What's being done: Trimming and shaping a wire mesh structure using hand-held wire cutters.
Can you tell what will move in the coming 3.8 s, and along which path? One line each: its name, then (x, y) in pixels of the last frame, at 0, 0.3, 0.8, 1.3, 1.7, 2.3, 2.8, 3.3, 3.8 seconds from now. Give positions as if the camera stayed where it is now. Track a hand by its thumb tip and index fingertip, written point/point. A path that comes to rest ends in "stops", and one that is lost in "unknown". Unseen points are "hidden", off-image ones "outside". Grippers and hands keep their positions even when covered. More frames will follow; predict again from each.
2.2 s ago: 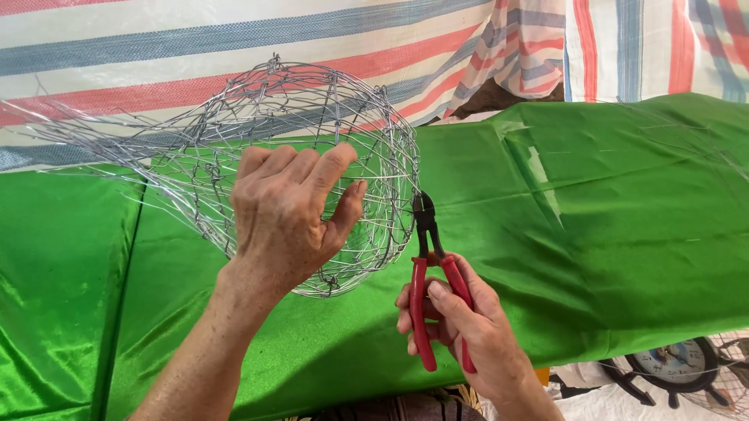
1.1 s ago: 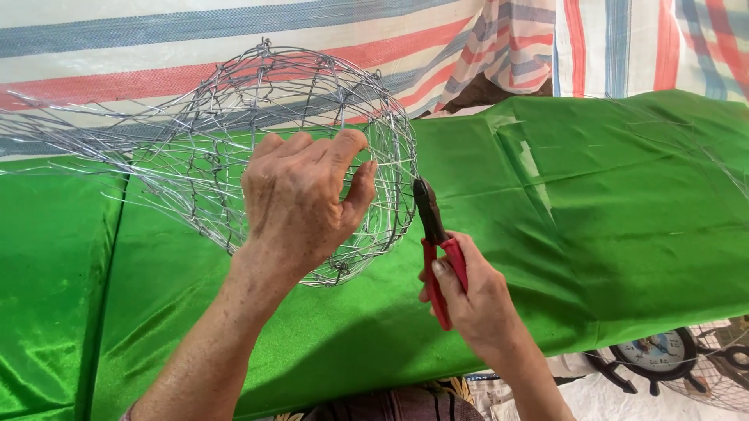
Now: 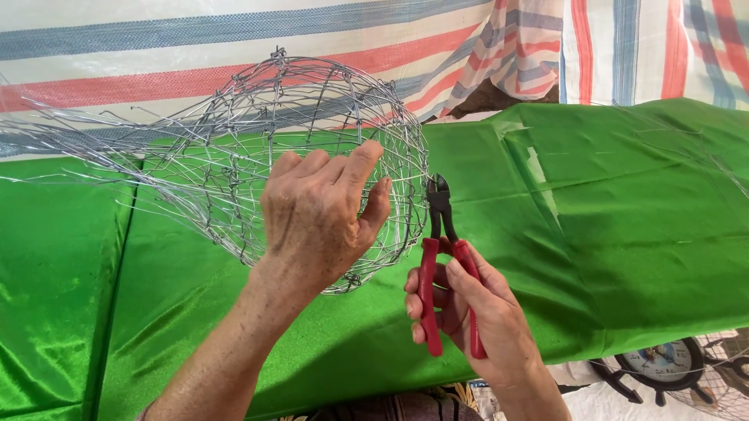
silver wire mesh structure: (297, 170) (301, 171) (297, 171) (294, 175) (299, 175) (273, 168) (261, 175) (319, 193) (323, 195)
red-handled wire cutters: (446, 255) (447, 260) (440, 260) (453, 266) (453, 278) (443, 284) (408, 292) (435, 292) (422, 301)
left hand: (382, 174)/(376, 153) (383, 175)/(378, 158) (375, 173)/(368, 152) (367, 179)/(368, 161) (368, 177)/(368, 163) (284, 150)/(284, 143) (233, 155)/(233, 164) (237, 144)/(230, 164) (298, 159)/(267, 134)
right hand: (450, 265)/(426, 261) (449, 267)/(426, 267) (446, 277)/(419, 260) (458, 287)/(431, 266) (463, 292)/(420, 281) (443, 304)/(420, 289) (409, 315)/(386, 302) (435, 319)/(412, 295) (423, 336)/(402, 299)

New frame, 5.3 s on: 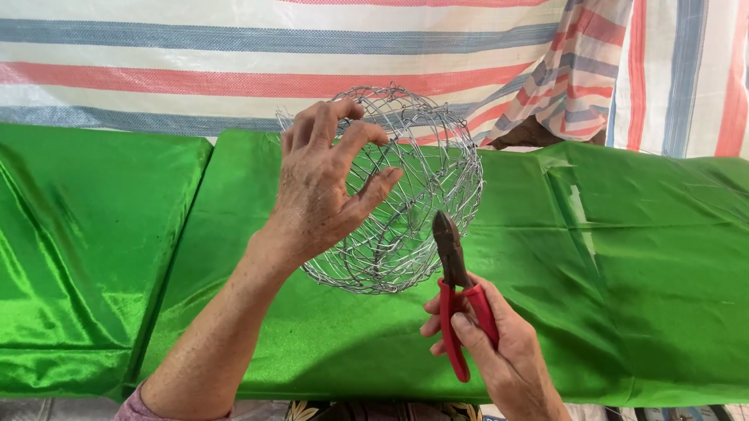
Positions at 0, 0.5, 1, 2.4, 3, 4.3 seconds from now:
silver wire mesh structure: (379, 189) (378, 188) (366, 193) (419, 204) (422, 202) (413, 181)
red-handled wire cutters: (459, 290) (441, 297) (443, 304) (521, 350) (532, 338) (613, 305)
left hand: (396, 171)/(382, 142) (397, 176)/(382, 147) (391, 175)/(379, 146) (489, 221)/(472, 197) (484, 218)/(473, 195) (395, 107)/(391, 116)
right hand: (455, 320)/(440, 281) (441, 330)/(429, 285) (443, 327)/(443, 310) (525, 371)/(501, 361) (536, 359)/(524, 359) (618, 323)/(595, 327)

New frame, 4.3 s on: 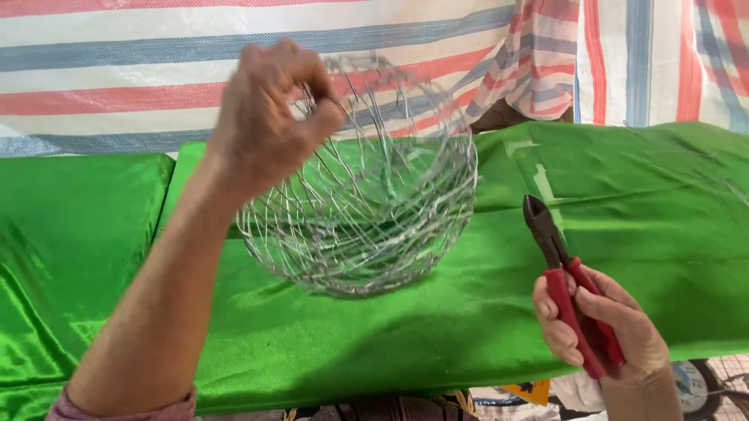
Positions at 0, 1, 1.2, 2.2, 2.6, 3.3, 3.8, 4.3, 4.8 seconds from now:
silver wire mesh structure: (357, 178) (282, 165) (268, 152) (347, 192) (350, 187) (363, 185) stops
red-handled wire cutters: (566, 278) (401, 149) (411, 129) (460, 269) (426, 286) (452, 279) (459, 254) (456, 247) (449, 242)
left hand: (329, 105)/(325, 115) (228, 126)/(215, 134) (199, 106)/(188, 115) (355, 168)/(351, 120) (355, 157)/(345, 116) (345, 156)/(336, 120) (352, 157)/(341, 124) stops
right hand: (571, 296)/(552, 301) (396, 155)/(392, 152) (404, 140)/(401, 134) (463, 294)/(451, 292) (431, 312)/(415, 308) (461, 300)/(443, 296) (459, 285)/(449, 267) (451, 275)/(445, 262) (449, 263)/(449, 231)

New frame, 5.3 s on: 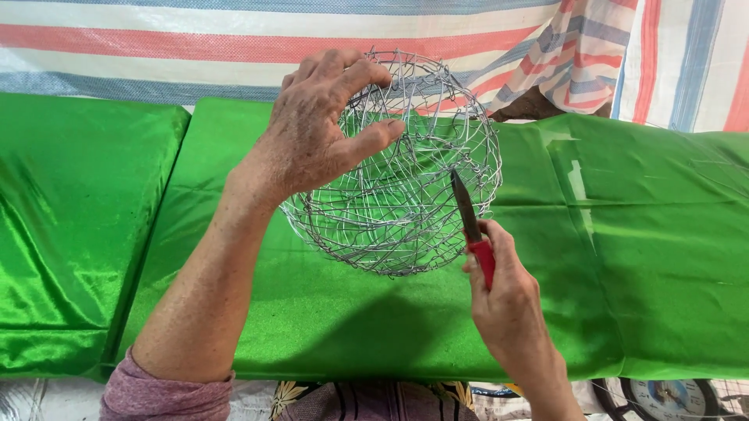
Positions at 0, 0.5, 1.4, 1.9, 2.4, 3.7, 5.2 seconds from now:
silver wire mesh structure: (393, 164) (387, 163) (408, 166) (418, 166) (415, 164) (408, 164) (398, 167)
red-handled wire cutters: (475, 234) (444, 314) (478, 316) (502, 294) (508, 271) (497, 290) (515, 280)
left hand: (395, 128)/(386, 90) (397, 125)/(391, 79) (407, 140)/(403, 83) (408, 138)/(403, 82) (409, 139)/(402, 84) (413, 148)/(401, 90) (405, 166)/(388, 100)
right hand: (472, 265)/(478, 224) (444, 342)/(427, 311) (476, 339)/(459, 309) (503, 320)/(492, 287) (518, 299)/(514, 267) (498, 314)/(477, 299) (522, 311)/(506, 276)

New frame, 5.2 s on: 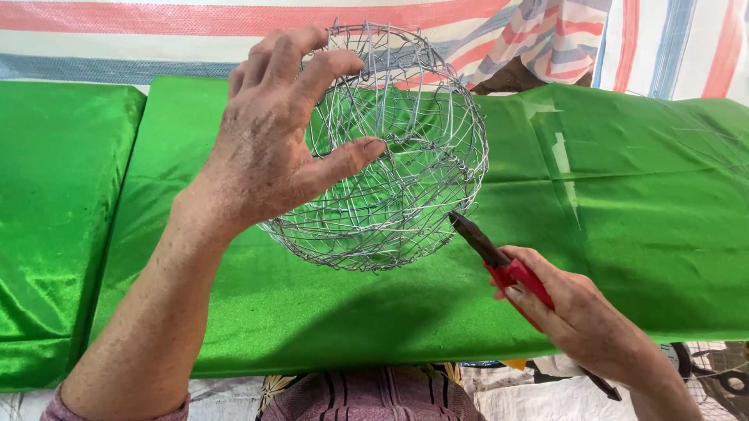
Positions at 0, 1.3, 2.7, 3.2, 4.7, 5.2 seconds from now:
silver wire mesh structure: (372, 149) (362, 149) (385, 144) (383, 143) (373, 129) (376, 132)
red-handled wire cutters: (501, 262) (451, 277) (497, 280) (486, 276) (490, 253) (491, 254)
left hand: (380, 147)/(356, 71) (388, 162)/(360, 83) (405, 129)/(385, 54) (450, 181)/(439, 107) unknown
right hand: (508, 294)/(492, 259) (445, 302)/(449, 252) (504, 304)/(481, 304) (486, 305)/(467, 303) (484, 279)/(473, 280) (489, 277)/(479, 278)

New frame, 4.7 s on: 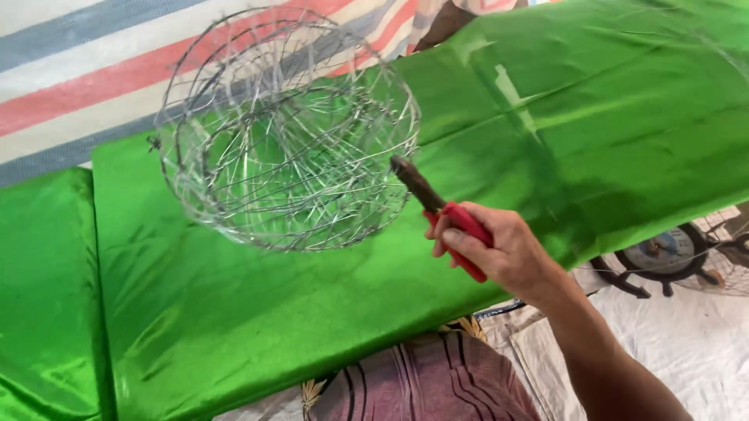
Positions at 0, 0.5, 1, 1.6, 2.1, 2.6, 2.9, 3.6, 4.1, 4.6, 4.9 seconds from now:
silver wire mesh structure: (288, 134) (295, 136) (296, 135) (294, 135) (294, 138) (295, 139) (303, 139) (285, 131) (277, 129) (270, 133) (271, 133)
red-handled wire cutters: (442, 214) (443, 215) (445, 213) (444, 213) (444, 212) (442, 213) (447, 215) (439, 219) (424, 221) (398, 237) (426, 242)
right hand: (444, 240)/(436, 245) (447, 237)/(439, 241) (450, 240)/(441, 240) (449, 235)/(441, 240) (447, 236)/(440, 239) (448, 238)/(439, 240) (455, 240)/(440, 238) (448, 242)/(435, 247) (435, 241)/(418, 248) (402, 255)/(379, 248) (433, 268)/(407, 255)

